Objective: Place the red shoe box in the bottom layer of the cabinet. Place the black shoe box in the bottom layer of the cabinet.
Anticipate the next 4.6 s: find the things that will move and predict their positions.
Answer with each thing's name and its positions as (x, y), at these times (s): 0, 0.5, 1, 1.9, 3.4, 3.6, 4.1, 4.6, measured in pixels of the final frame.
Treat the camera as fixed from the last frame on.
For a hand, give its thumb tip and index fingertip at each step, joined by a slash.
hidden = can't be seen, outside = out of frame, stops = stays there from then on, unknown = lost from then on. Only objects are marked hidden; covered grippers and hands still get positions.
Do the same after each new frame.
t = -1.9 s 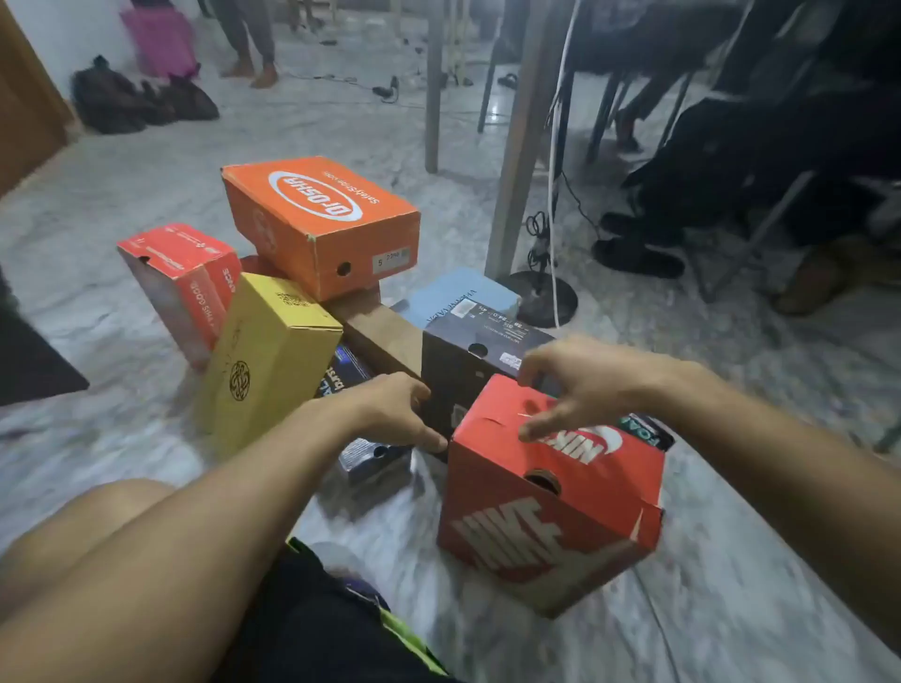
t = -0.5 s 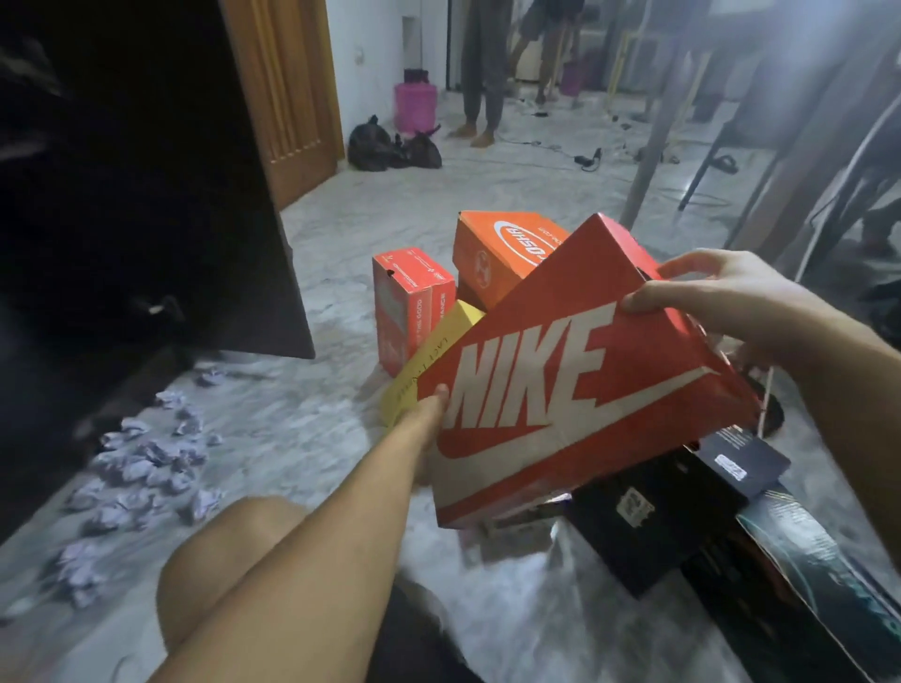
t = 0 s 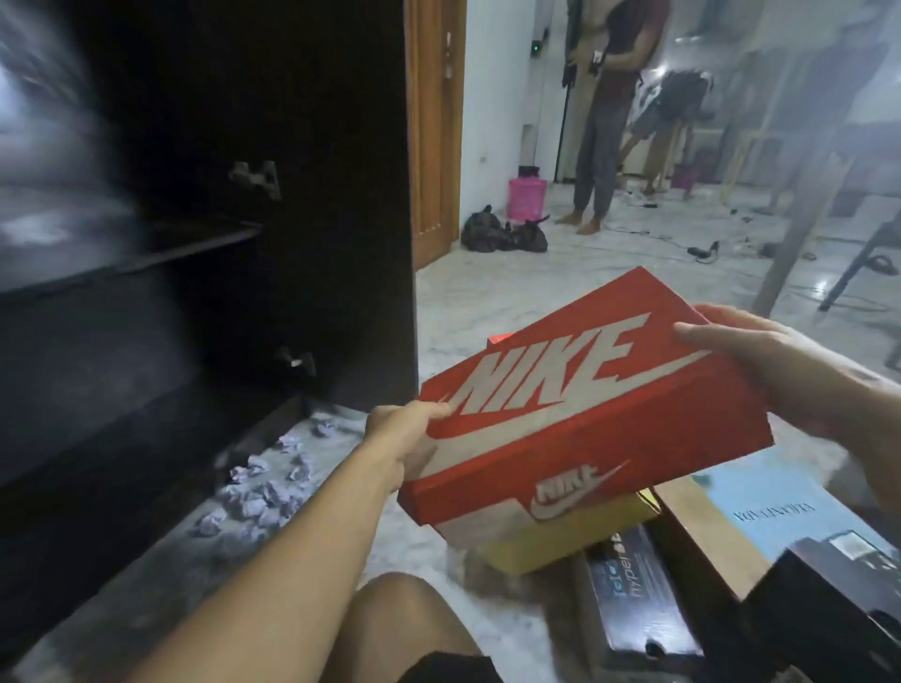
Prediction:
red Nike shoe box: (584, 408) (346, 386) (246, 396) (188, 412) (178, 378) (178, 378) (178, 378) hidden
left hand: (453, 402)/(442, 413) (256, 399)/(251, 408) (176, 410)/(152, 437) (155, 448)/(130, 445) (212, 419)/(184, 404) (279, 397)/(254, 393) (526, 426)/(497, 413) (829, 618)/(773, 560)
right hand: (689, 336)/(685, 327) (428, 296)/(435, 315) (320, 326)/(328, 333) (267, 381)/(260, 380) (268, 380)/(274, 367) (322, 368)/(332, 360) (573, 403)/(585, 396) outside

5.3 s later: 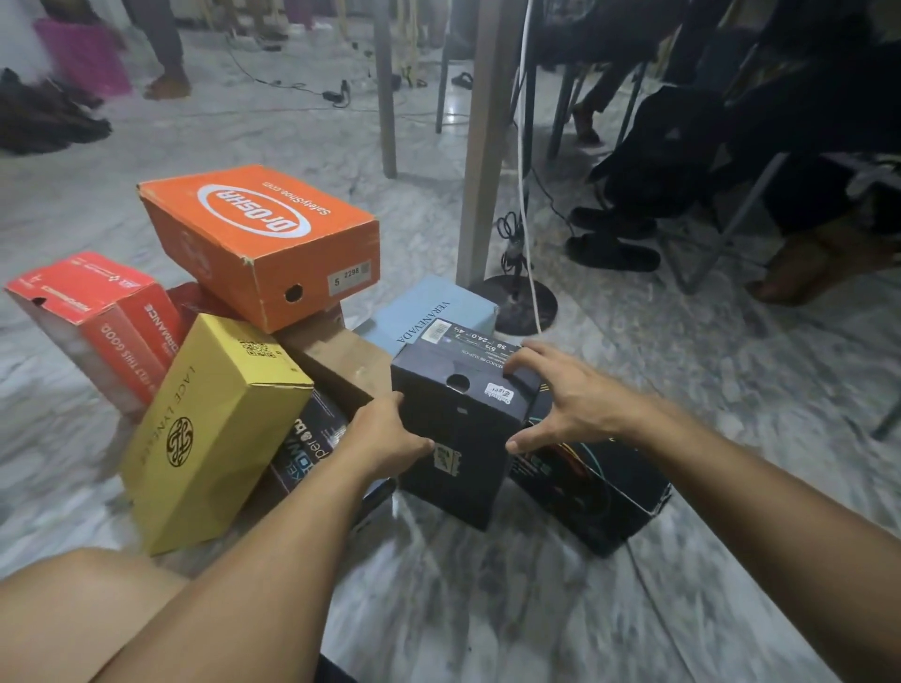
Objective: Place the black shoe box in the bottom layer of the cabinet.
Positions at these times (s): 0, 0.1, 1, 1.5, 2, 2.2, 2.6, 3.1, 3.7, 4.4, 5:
black Skechers Foamies shoe box: (595, 487) (595, 487) (634, 489) (689, 528) (678, 535) (682, 532) (797, 457) (728, 260) outside outside outside
left hand: (432, 441)/(405, 400) (430, 447)/(397, 395) (566, 529)/(547, 508) (590, 521)/(574, 485) (594, 541)/(582, 516) (594, 544)/(584, 515) (665, 467)/(618, 406) (527, 282)/(449, 147) outside outside outside
right hand: (506, 449)/(504, 375) (501, 448)/(501, 376) (660, 538)/(648, 445) (752, 597)/(709, 480) (748, 586)/(751, 475) (747, 569)/(769, 482) (864, 446)/outside (800, 139)/(820, 134) (302, 134)/outside outside outside

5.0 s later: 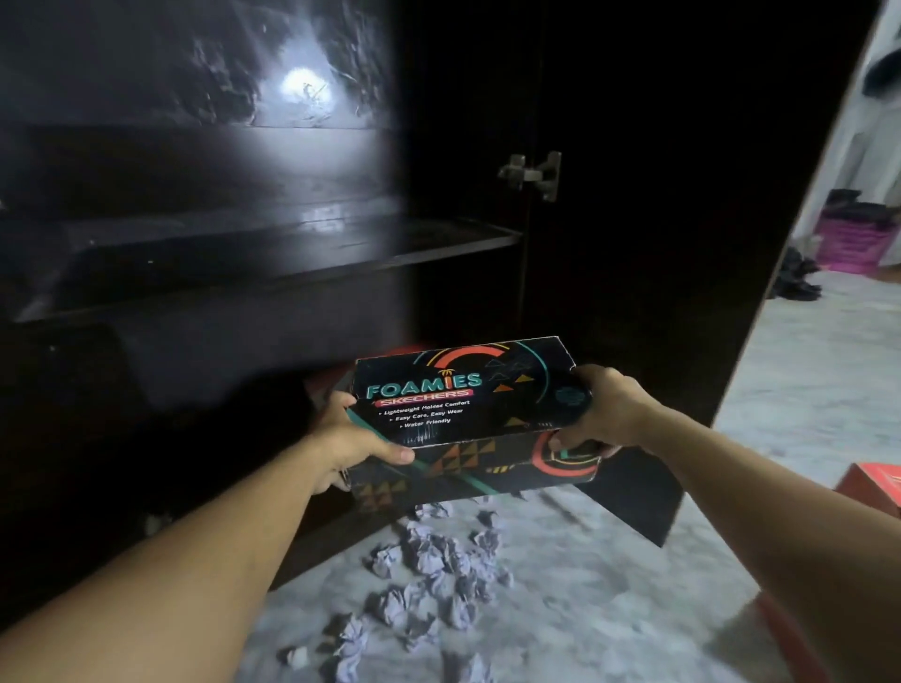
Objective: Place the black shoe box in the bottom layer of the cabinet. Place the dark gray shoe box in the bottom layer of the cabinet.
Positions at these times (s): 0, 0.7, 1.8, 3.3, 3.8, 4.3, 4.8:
black Skechers Foamies shoe box: (467, 420) (388, 365) (405, 364) stops
left hand: (413, 466)/(365, 403) (354, 384)/(323, 361) (381, 406)/(359, 357) unknown
right hand: (553, 452)/(560, 387) (460, 361)/(458, 348) (495, 372)/(491, 339) unknown

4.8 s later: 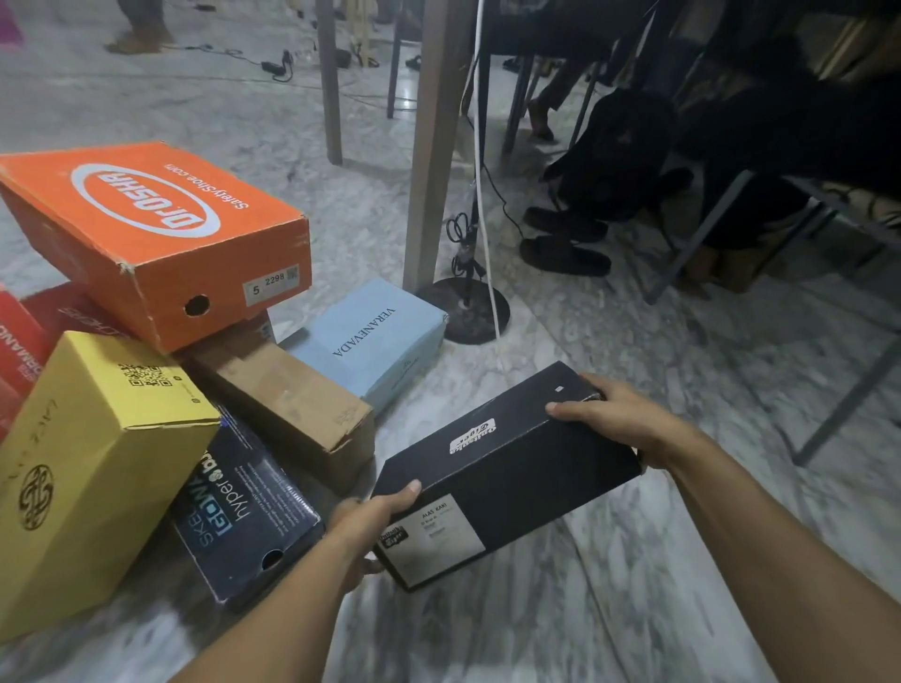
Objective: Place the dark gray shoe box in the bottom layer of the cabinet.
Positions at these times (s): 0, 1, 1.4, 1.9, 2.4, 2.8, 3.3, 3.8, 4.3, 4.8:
dark gray Onitsuka Tiger shoe box: (504, 472) (550, 483) (159, 559) hidden hidden hidden hidden hidden hidden hidden
left hand: (429, 485)/(410, 509) (404, 432)/(362, 420) (131, 394)/(73, 374) unknown
right hand: (547, 412)/(551, 399) (616, 368)/(633, 293) (456, 315)/(503, 224) outside unknown

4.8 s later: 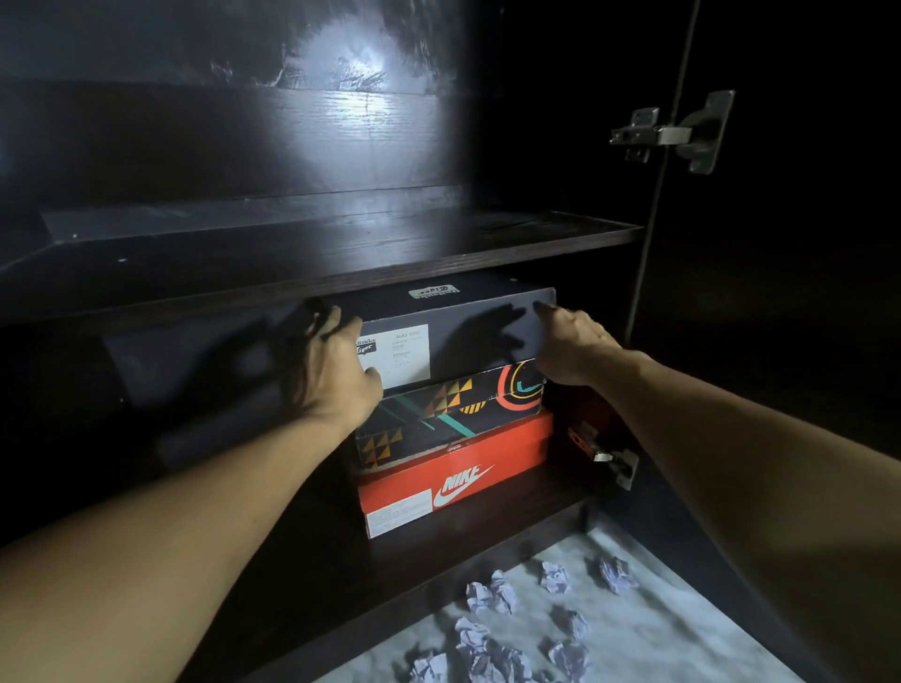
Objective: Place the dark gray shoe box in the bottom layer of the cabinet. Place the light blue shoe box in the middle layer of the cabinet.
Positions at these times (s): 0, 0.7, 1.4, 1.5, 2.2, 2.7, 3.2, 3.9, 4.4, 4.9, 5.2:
dark gray Onitsuka Tiger shoe box: (443, 335) (462, 341) stops

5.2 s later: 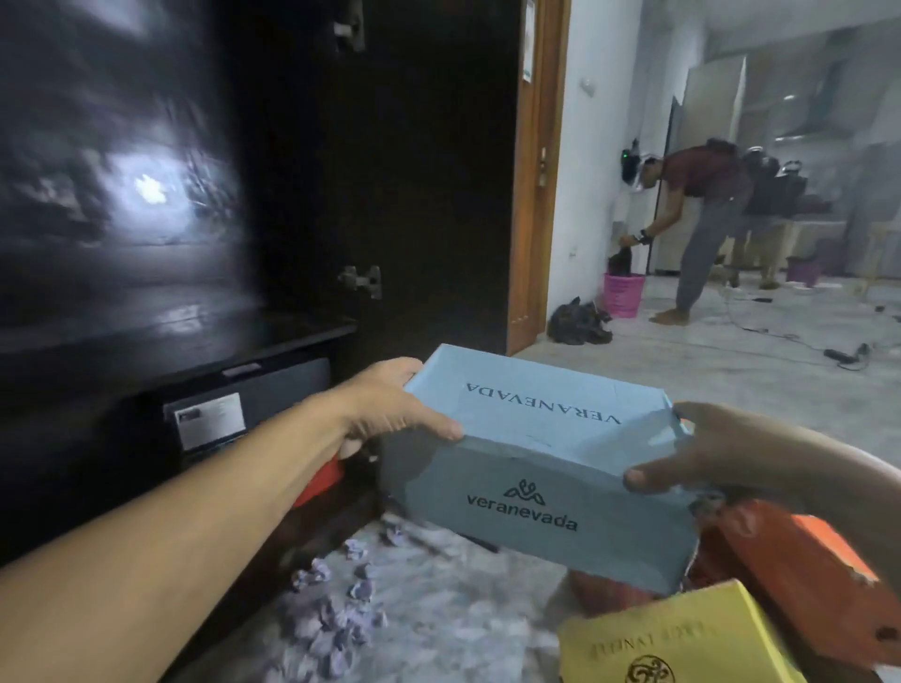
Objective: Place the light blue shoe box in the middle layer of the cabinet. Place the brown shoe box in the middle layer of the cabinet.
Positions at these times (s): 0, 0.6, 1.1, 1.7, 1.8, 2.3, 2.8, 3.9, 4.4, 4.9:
light blue Veranevada shoe box: (538, 458) (356, 335) (300, 317) (289, 304) (289, 303) (294, 302) (294, 302) hidden hidden hidden
left hand: (458, 446)/(450, 402) (280, 325)/(268, 286) (240, 290)/(215, 288) (272, 311)/(267, 308) (271, 318)/(260, 326) (308, 324)/(286, 323) (586, 458)/(550, 437) outside outside outside
right hand: (635, 502)/(626, 465) (376, 351)/(397, 333) (336, 264)/(355, 290) (330, 352)/(313, 325) (325, 355)/(310, 333) (367, 340)/(367, 322) (616, 421)/(617, 406) outside outside outside

